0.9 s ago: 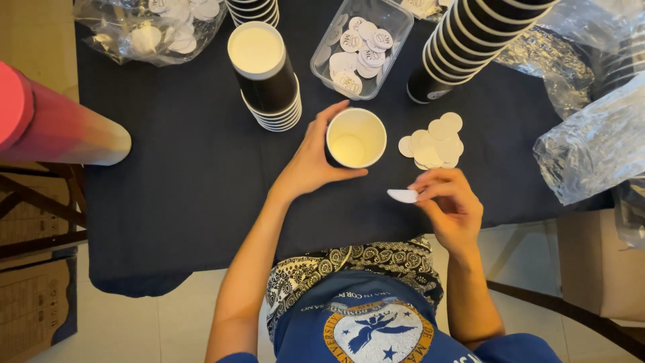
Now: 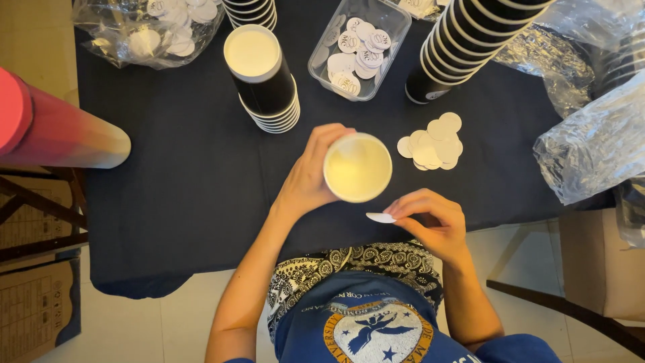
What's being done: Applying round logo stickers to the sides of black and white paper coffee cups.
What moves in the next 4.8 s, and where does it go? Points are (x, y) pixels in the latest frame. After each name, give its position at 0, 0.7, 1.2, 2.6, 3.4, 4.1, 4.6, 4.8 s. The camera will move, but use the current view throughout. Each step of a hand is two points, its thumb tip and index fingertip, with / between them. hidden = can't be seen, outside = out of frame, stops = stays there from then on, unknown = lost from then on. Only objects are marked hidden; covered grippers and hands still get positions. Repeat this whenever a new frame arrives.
black and white paper cup: (357, 169) (351, 158) (350, 161) (355, 163) (354, 166) (429, 124) outside outside
round white logo sticker: (381, 217) (361, 172) (360, 172) (359, 177) (358, 175) (441, 164) outside outside
black and white paper cup: (259, 71) (259, 71) (259, 71) (259, 71) (259, 71) (259, 71) (260, 74) (277, 75)
left hand: (366, 187)/(350, 136) (354, 153)/(343, 128) (355, 151)/(347, 132) (362, 156)/(350, 135) (354, 155)/(352, 138) (307, 132)/(270, 120) (298, 105)/(241, 79) (305, 114)/(254, 81)
right hand: (388, 221)/(394, 217) (376, 171)/(376, 176) (375, 172)/(373, 170) (357, 158)/(377, 120) (346, 197)/(370, 127) (398, 160)/(476, 91) outside outside

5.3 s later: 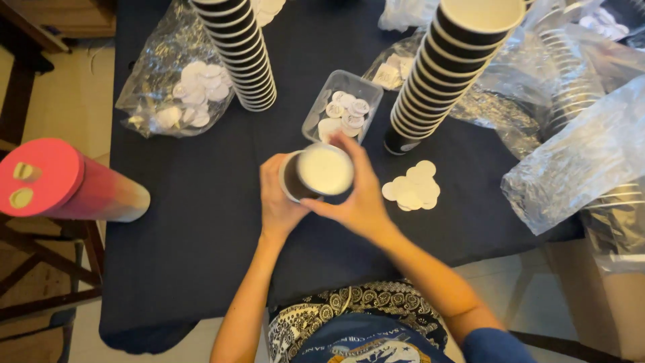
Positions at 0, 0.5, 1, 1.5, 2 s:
short stack of black paper cups: (305, 176) (315, 187) (258, 148) stops
black and white paper cup: (317, 171) (335, 172) (335, 170) (295, 196) (312, 190)
clear plastic tub of stickers: (343, 109) (343, 109) (343, 109) (343, 109) (321, 108)
left hand: (323, 188)/(291, 158) (325, 212)/(315, 164) (289, 168)/(218, 136) (328, 212)/(284, 179) (335, 214)/(301, 174)
right hand: (301, 204)/(338, 134) (309, 188)/(329, 147) (364, 149)/(336, 154) (347, 157)/(358, 142) (346, 147)/(347, 129)

